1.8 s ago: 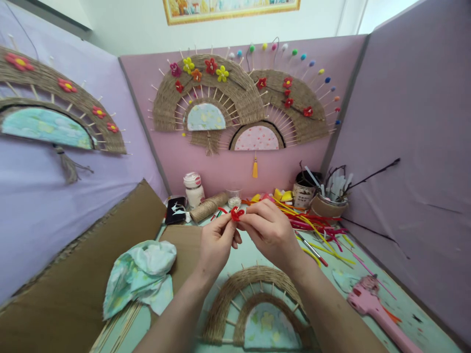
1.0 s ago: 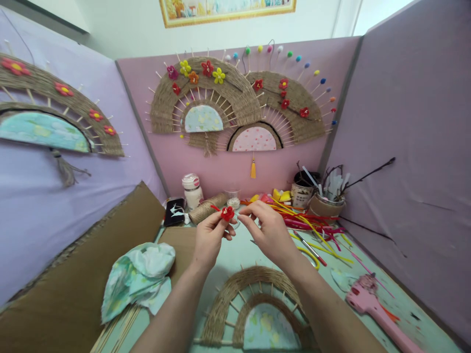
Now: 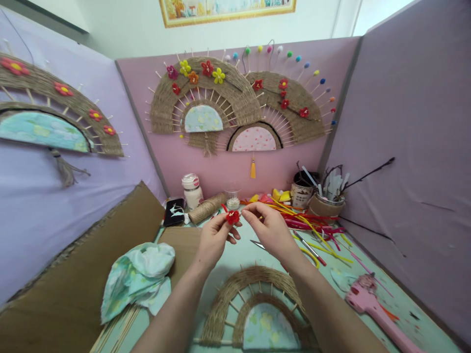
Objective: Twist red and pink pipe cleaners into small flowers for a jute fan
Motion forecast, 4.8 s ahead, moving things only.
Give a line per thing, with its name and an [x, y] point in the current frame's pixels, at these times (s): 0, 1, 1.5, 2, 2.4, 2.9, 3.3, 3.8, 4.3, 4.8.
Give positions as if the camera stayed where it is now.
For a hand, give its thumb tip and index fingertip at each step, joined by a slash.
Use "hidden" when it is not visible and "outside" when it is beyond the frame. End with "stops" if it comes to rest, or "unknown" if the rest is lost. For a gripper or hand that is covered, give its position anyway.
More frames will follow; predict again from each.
red pipe cleaner flower: [233, 217] [237, 222] [235, 219] [231, 216] [231, 218] [232, 218] [233, 217] [232, 220] [234, 251] [237, 252]
left hand: [236, 216]/[240, 220] [242, 221]/[245, 228] [240, 220]/[243, 225] [234, 223]/[240, 226] [231, 224]/[237, 230] [234, 222]/[237, 232] [238, 222]/[241, 229] [236, 221]/[238, 224] [236, 251]/[237, 249] [238, 259]/[238, 251]
right hand: [244, 212]/[241, 216] [249, 209]/[243, 212] [245, 214]/[242, 216] [234, 221]/[234, 223] [233, 221]/[234, 222] [234, 222]/[239, 226] [236, 221]/[239, 225] [247, 211]/[244, 210] [241, 249]/[239, 243] [242, 252]/[240, 253]

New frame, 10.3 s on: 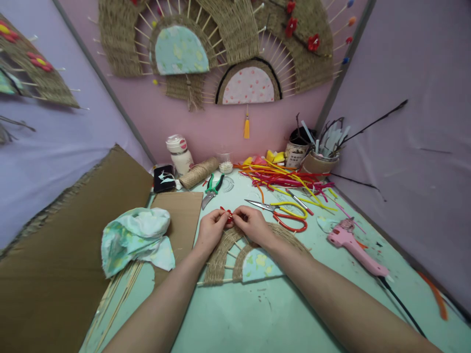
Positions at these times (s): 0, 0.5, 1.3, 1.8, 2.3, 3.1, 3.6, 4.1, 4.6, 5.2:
right hand: [234, 216]/[232, 220] [237, 211]/[237, 216] [233, 211]/[234, 218] [233, 211]/[235, 219] [233, 215]/[232, 214] [233, 214]/[230, 216] [239, 207]/[236, 208] [236, 210]/[235, 215] stops

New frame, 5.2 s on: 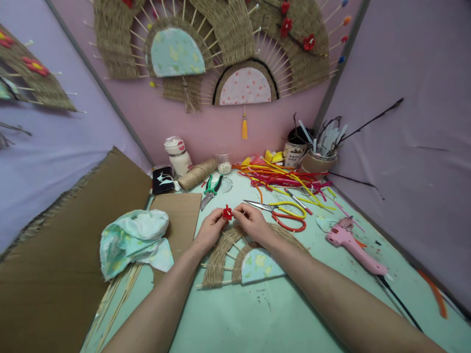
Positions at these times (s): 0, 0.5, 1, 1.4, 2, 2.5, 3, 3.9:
left hand: [229, 214]/[229, 220] [230, 215]/[230, 221] [228, 213]/[231, 214] [229, 215]/[233, 218] [222, 209]/[225, 210] [221, 212]/[223, 213] [224, 215]/[228, 209] [223, 216]/[229, 219]

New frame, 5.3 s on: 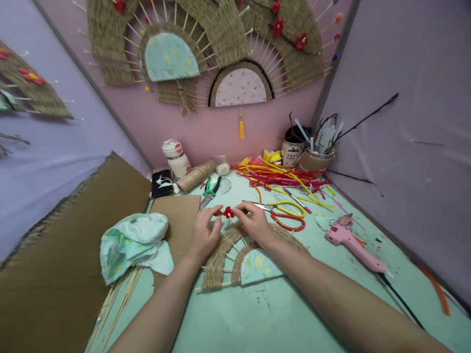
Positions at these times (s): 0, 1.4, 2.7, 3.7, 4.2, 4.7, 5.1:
left hand: [219, 217]/[223, 207] [229, 220]/[230, 218] [230, 221]/[230, 217] [226, 216]/[226, 211] [229, 220]/[230, 216] [219, 212]/[222, 208] [224, 216]/[227, 210]
right hand: [234, 208]/[233, 213] [230, 217]/[230, 221] [230, 219]/[229, 223] [231, 213]/[230, 217] [232, 215]/[233, 223] [232, 211]/[231, 218] [232, 213]/[230, 218]

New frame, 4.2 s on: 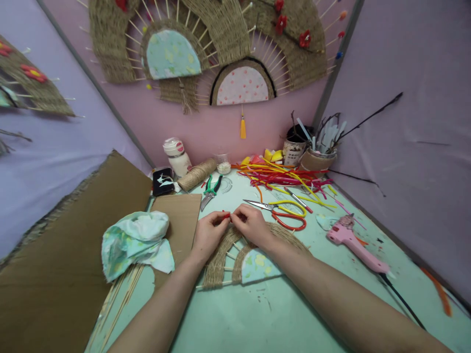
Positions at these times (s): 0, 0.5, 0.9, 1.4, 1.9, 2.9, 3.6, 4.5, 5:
left hand: [230, 219]/[231, 215] [220, 210]/[223, 207] [225, 214]/[228, 209] [226, 216]/[229, 213] [221, 213]/[222, 212] [225, 218]/[228, 218] [221, 215]/[225, 214] [230, 217]/[230, 214] [227, 216]/[227, 206]

